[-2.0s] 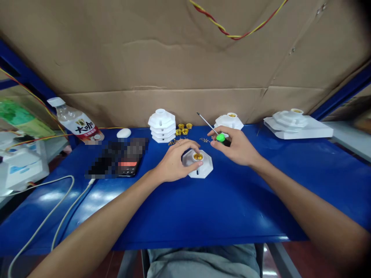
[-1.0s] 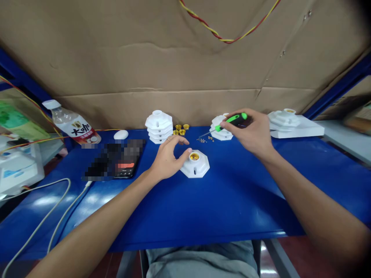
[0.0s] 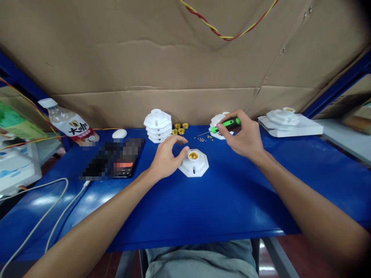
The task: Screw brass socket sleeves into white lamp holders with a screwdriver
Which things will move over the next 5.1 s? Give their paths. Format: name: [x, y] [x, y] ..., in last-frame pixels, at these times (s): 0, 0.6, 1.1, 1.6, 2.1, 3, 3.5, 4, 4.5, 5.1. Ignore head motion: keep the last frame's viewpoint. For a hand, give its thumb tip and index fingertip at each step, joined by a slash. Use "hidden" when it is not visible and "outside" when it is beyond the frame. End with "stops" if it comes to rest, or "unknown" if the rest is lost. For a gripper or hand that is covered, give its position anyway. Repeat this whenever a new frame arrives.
green and black screwdriver: [219, 127] [230, 122] [231, 122] [230, 122] [231, 119] [216, 125] [199, 149] [209, 140] [206, 147] [205, 148]
white octagonal lamp holder: [194, 163] [194, 163] [194, 163] [194, 163] [194, 163] [194, 163] [192, 163] [194, 140] [193, 142] [190, 142]
tiny metal screw: hidden [199, 133] [199, 134] [199, 134] [196, 128] [194, 99] [169, 137] [197, 108] [193, 117] [190, 118]
left hand: [186, 148]/[187, 143] [199, 137]/[199, 135] [200, 137]/[200, 138] [199, 137]/[201, 135] [195, 130]/[195, 130] [179, 143]/[183, 140] [175, 146]/[178, 148] [181, 135]/[182, 136] [189, 139]/[190, 139] [187, 138]/[187, 138]
right hand: [216, 125]/[223, 123] [229, 114]/[237, 114] [229, 115]/[236, 114] [228, 115]/[236, 115] [229, 111]/[241, 113] [214, 132]/[226, 126] [196, 163]/[192, 160] [201, 137]/[203, 138] [198, 141]/[200, 140] [197, 141]/[198, 143]

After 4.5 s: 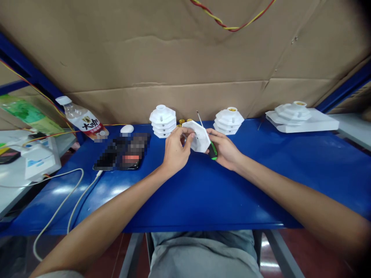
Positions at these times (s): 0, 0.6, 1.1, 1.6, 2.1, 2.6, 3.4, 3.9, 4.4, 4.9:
green and black screwdriver: [210, 142] [209, 143] [209, 143] [211, 132] [201, 135] [225, 116] [255, 117] [231, 133] [226, 135] [222, 135]
tiny metal screw: [197, 112] [194, 113] [193, 111] [199, 99] [179, 117] [197, 84] [191, 124] hidden hidden hidden
left hand: [193, 134]/[194, 134] [191, 133]/[191, 133] [193, 133]/[192, 134] [183, 124]/[197, 132] [195, 138]/[194, 135] [191, 136]/[193, 133] [192, 137]/[193, 137] [192, 139]/[193, 139] stops
right hand: [202, 135]/[204, 135] [201, 136]/[202, 137] [200, 136]/[202, 137] [201, 134]/[202, 135] [199, 142]/[195, 140] [223, 127]/[220, 106] [236, 116]/[268, 101] [221, 135]/[237, 126] [216, 138]/[228, 128] [217, 140]/[224, 121]

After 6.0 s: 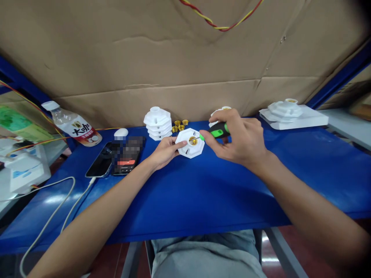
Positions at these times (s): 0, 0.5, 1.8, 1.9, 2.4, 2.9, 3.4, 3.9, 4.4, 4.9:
green and black screwdriver: [211, 134] [210, 130] [208, 130] [209, 131] [207, 131] [212, 126] [217, 125] [215, 130] [212, 132] [210, 134]
left hand: [189, 142]/[190, 142] [190, 142]/[191, 143] [190, 143]/[190, 140] [190, 143]/[190, 140] [189, 144]/[188, 139] [188, 142]/[188, 137] [190, 146]/[186, 134] [191, 146]/[185, 133] stops
right hand: [206, 133]/[208, 120] [206, 135]/[207, 118] [201, 132]/[204, 124] [202, 134]/[205, 123] [202, 136]/[200, 126] [204, 132]/[210, 116] [210, 131]/[221, 111] [209, 135]/[215, 119] [209, 137]/[210, 123] [205, 140]/[207, 129]

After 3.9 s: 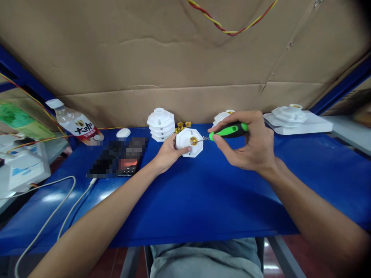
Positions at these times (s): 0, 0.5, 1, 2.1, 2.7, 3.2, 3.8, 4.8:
green and black screwdriver: [221, 134] [219, 136] [216, 138] [224, 126] [220, 128] [224, 125] [226, 123] [238, 126]
white octagonal lamp holder: [190, 143] [190, 143] [189, 142] [191, 151] [193, 156] [192, 155] [192, 155] [192, 143]
brass socket sleeve: [194, 141] [194, 141] [193, 141] [192, 145] [193, 149] [192, 149] [192, 149] [191, 143]
left hand: [194, 149]/[189, 136] [194, 148]/[188, 134] [194, 148]/[188, 134] [194, 154]/[189, 142] [195, 157]/[189, 147] [188, 142]/[189, 139] [186, 137]/[188, 135] [193, 150]/[191, 138]
right hand: [215, 139]/[222, 123] [215, 140]/[217, 127] [211, 143]/[214, 133] [218, 130]/[228, 117] [215, 133]/[223, 122] [218, 129]/[236, 115] [221, 125]/[244, 111] [223, 132]/[257, 112]

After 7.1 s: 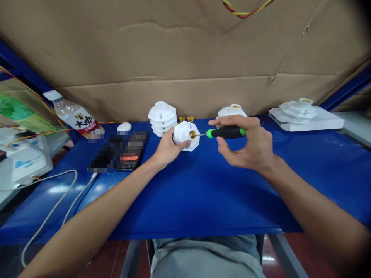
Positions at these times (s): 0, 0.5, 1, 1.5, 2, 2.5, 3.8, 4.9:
green and black screwdriver: [219, 134] [222, 133] [218, 132] [221, 132] [222, 132] [220, 132] [218, 129] [226, 125]
right hand: [213, 142]/[217, 124] [215, 138]/[224, 116] [215, 137]/[221, 122] [215, 137]/[222, 121] [215, 136]/[224, 122] [216, 135]/[224, 123] [208, 135]/[221, 119] [214, 129]/[229, 112]

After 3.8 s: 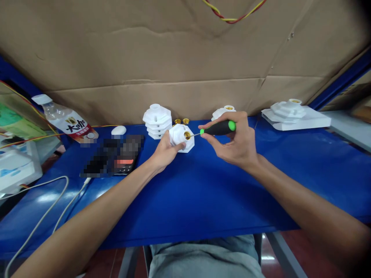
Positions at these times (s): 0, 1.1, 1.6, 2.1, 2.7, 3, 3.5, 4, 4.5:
green and black screwdriver: [212, 130] [220, 126] [215, 139] [213, 134] [229, 121] [225, 125] [224, 121] stops
white octagonal lamp holder: [181, 138] [184, 139] [181, 138] [178, 135] [188, 148] [189, 151] stops
brass socket sleeve: [187, 135] [189, 138] [188, 137] [185, 133] [188, 143] stops
left hand: [187, 143]/[183, 129] [189, 144]/[184, 130] [185, 143]/[179, 130] [183, 140]/[176, 129] [191, 152]/[181, 148] [191, 154]/[182, 145] [186, 139]/[183, 133] stops
right hand: [203, 136]/[214, 120] [208, 131]/[222, 113] [222, 140]/[212, 147] [212, 133]/[212, 135] [222, 115]/[231, 115] [218, 121]/[227, 119] [220, 115]/[228, 115] stops

